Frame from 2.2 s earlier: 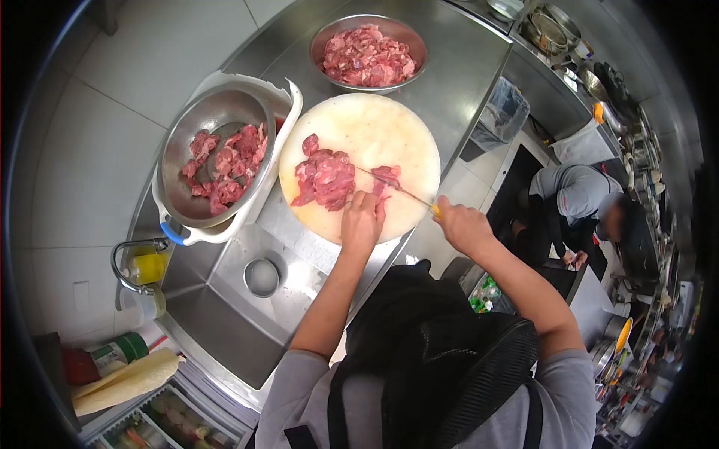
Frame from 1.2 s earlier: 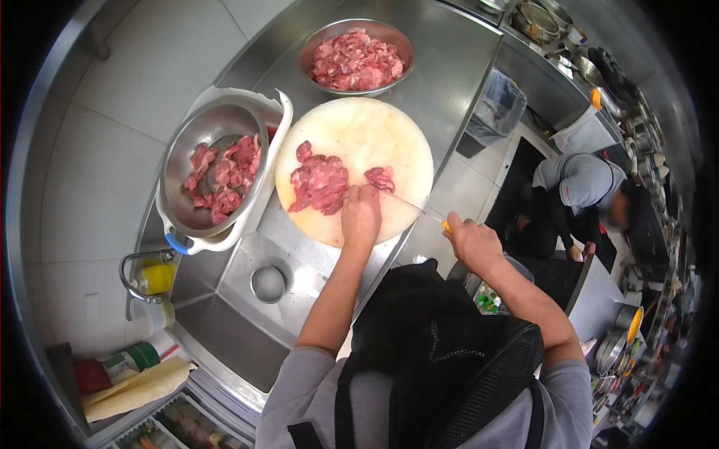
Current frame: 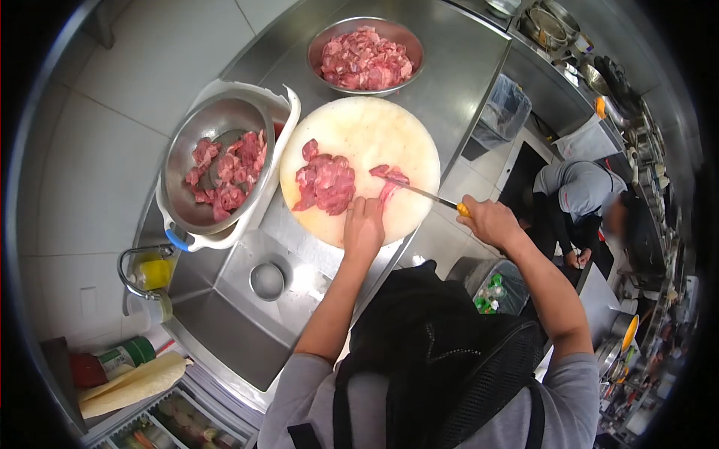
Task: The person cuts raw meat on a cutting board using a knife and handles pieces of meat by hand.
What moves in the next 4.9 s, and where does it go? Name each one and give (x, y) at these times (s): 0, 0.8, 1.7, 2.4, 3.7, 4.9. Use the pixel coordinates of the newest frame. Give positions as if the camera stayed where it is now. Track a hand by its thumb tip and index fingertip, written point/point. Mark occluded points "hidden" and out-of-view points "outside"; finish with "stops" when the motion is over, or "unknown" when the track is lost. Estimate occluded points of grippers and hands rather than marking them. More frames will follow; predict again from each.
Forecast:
knife with yellow handle: (433, 198) (430, 204) (436, 197) (431, 204) (426, 202) (438, 179)
sinewy strip of raw meat: (389, 180) (389, 179) (383, 179) (387, 189) (380, 179) (415, 154)
left hand: (377, 209)/(376, 205) (381, 202)/(380, 195) (371, 210)/(370, 203) (362, 224)/(361, 221) (368, 205)/(364, 202) (371, 210)/(375, 207)
right hand: (461, 218)/(472, 209) (463, 224)/(469, 217) (457, 221)/(469, 211) (461, 224)/(469, 215) (451, 229)/(463, 219) (464, 205)/(475, 195)

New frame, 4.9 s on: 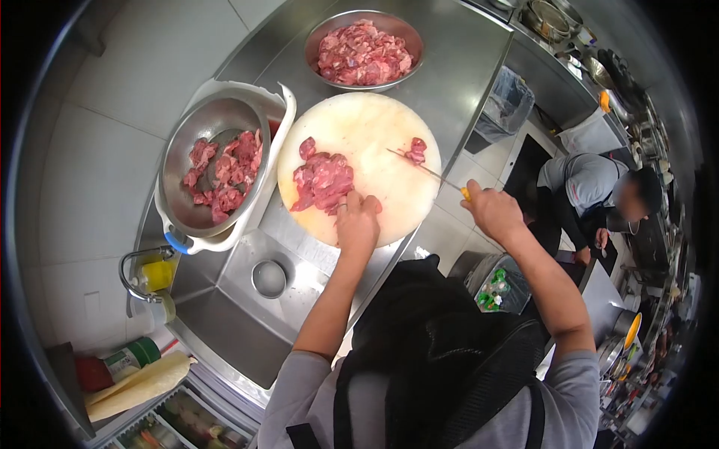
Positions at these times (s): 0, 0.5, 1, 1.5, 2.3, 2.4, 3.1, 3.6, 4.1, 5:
knife with yellow handle: (438, 177) (460, 163) (478, 191) (453, 202) (458, 205) (461, 203) (430, 227) (425, 223) (414, 224) (453, 220)
sinewy strip of raw meat: (415, 152) (423, 153) (409, 173) (390, 187) (397, 195) (398, 194) (379, 191) (381, 187) (383, 188) (389, 192)
left hand: (370, 209)/(374, 206) (375, 176)/(376, 164) (405, 153)/(410, 157) (388, 168)/(385, 168) (390, 180)/(383, 177) (392, 176)/(385, 175) (362, 189)/(357, 178) (366, 200)/(364, 195) (366, 201)/(364, 197) (319, 183)/(321, 171)
right hand: (465, 204)/(477, 194) (477, 202)/(491, 193) (490, 228)/(500, 223) (468, 239)/(479, 232) (473, 247)/(485, 241) (476, 246)/(488, 241) (448, 260)/(458, 251) (447, 256)/(459, 249) (436, 256)/(448, 247) (470, 260)/(480, 251)

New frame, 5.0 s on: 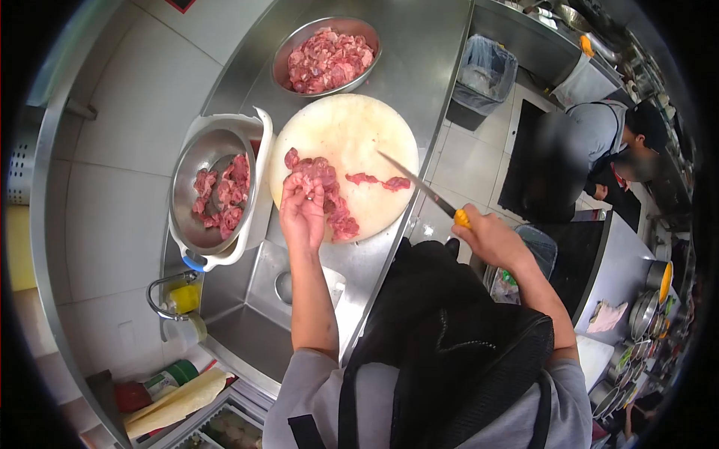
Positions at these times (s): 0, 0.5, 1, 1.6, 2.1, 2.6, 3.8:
knife with yellow handle: (431, 194) (495, 190) (572, 234) (518, 201) (469, 193) (455, 165) (410, 144)
sinewy strip of raw meat: (376, 181) (376, 181) (376, 181) (356, 179) (330, 201) (351, 139) (369, 153)
left hand: (296, 186)/(296, 175) (350, 171)/(363, 173) (529, 278)/(546, 260) (409, 196)/(413, 180) (337, 210)/(323, 209) (311, 135)/(313, 113) (366, 169)/(354, 165)
right hand: (456, 231)/(468, 221) (503, 223)/(511, 217) (568, 257)/(574, 255) (530, 238)/(536, 232) (489, 229)/(496, 216) (475, 202)/(487, 192) (443, 153)/(453, 141)

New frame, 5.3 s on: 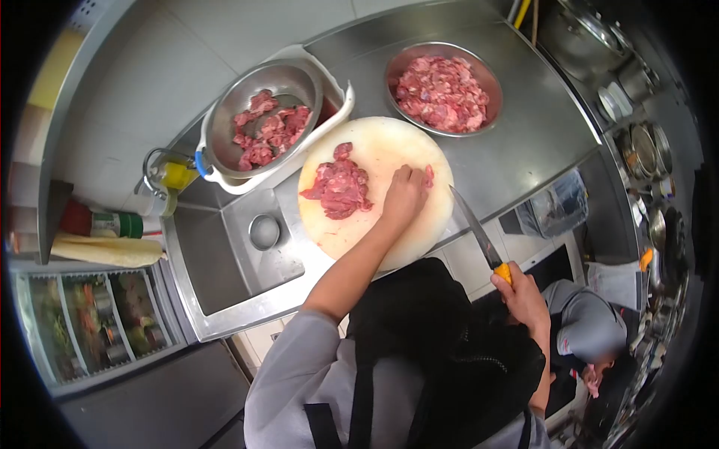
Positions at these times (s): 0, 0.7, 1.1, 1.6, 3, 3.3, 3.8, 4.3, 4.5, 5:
knife with yellow handle: (484, 241) (479, 233) (456, 231) (421, 242) (423, 244) (423, 243) (434, 243) (450, 238) (462, 243) (475, 252)
broad piece of raw meat: hidden hidden hidden hidden (265, 97) (262, 103) (263, 110) (368, 141) (403, 183) (409, 181)
left hand: (424, 180)/(422, 176) (386, 115)/(385, 106) (244, 140)/(236, 124) (289, 114)/(290, 100) (266, 92)/(268, 84) (259, 92)/(259, 86) (263, 117)/(248, 80) (365, 126)/(360, 98) (377, 184)/(382, 164) (415, 203)/(417, 175)
right hand: (494, 276)/(504, 279) (491, 266)/(501, 270) (468, 268)/(481, 267) (425, 279)/(442, 279) (427, 282)/(443, 279) (427, 283)/(442, 281) (440, 282)/(453, 280) (455, 277)/(466, 276) (465, 282)/(476, 283) (473, 289)/(483, 291)

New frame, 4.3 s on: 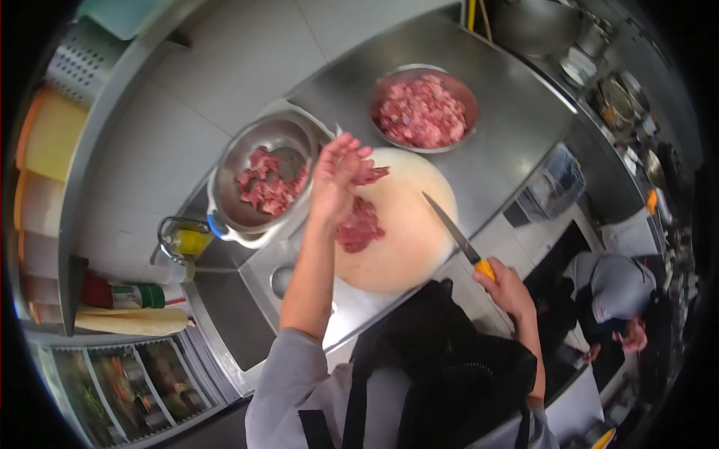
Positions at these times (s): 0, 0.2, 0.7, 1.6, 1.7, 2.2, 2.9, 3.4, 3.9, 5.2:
knife with yellow handle: (462, 241) (474, 243) (488, 248) (452, 247) (444, 249) (435, 257) (449, 244) (478, 239) (474, 240) (436, 273)
broad piece of raw meat: (368, 173) (408, 204) (413, 200) (412, 221) (414, 220) (409, 224) (406, 226) (409, 194) (416, 219) (404, 228)
left hand: (363, 160)/(352, 136) (384, 210)/(384, 191) (423, 219)/(418, 193) (407, 238)/(403, 229) (403, 241)/(399, 237) (389, 249)/(385, 249) (393, 245)/(390, 238) (402, 178)/(408, 186) (406, 238)/(417, 229) (397, 260)/(396, 256)
right hand: (476, 275)/(485, 272) (486, 276)/(496, 275) (495, 280)/(505, 281) (471, 275)/(481, 272) (464, 275)/(477, 270) (455, 282)/(471, 277) (460, 278)/(474, 274) (484, 270)/(495, 270) (485, 275)/(494, 272) (462, 305)/(469, 286)

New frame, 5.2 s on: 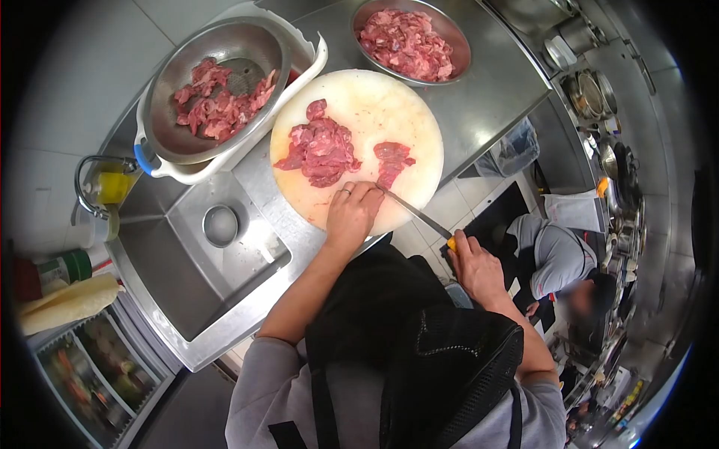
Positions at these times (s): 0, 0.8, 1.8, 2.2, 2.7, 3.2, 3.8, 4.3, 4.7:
knife with yellow handle: (422, 217) (422, 197) (429, 195) (430, 192) (431, 200) (429, 190) (434, 185) (424, 187) (416, 174)
left hand: (380, 199)/(379, 194) (380, 197)/(378, 194) (375, 196)/(380, 185) (374, 196)/(377, 187) (379, 193)/(385, 178) (373, 192)/(380, 179) (385, 188)/(385, 173) stops
right hand: (451, 253)/(460, 233) (445, 229)/(454, 218) (459, 223)/(468, 214) (454, 216)/(465, 209) (457, 226)/(467, 216) (458, 214)/(467, 204) (458, 214)/(470, 207) (455, 213)/(464, 204) (449, 198)/(459, 189)

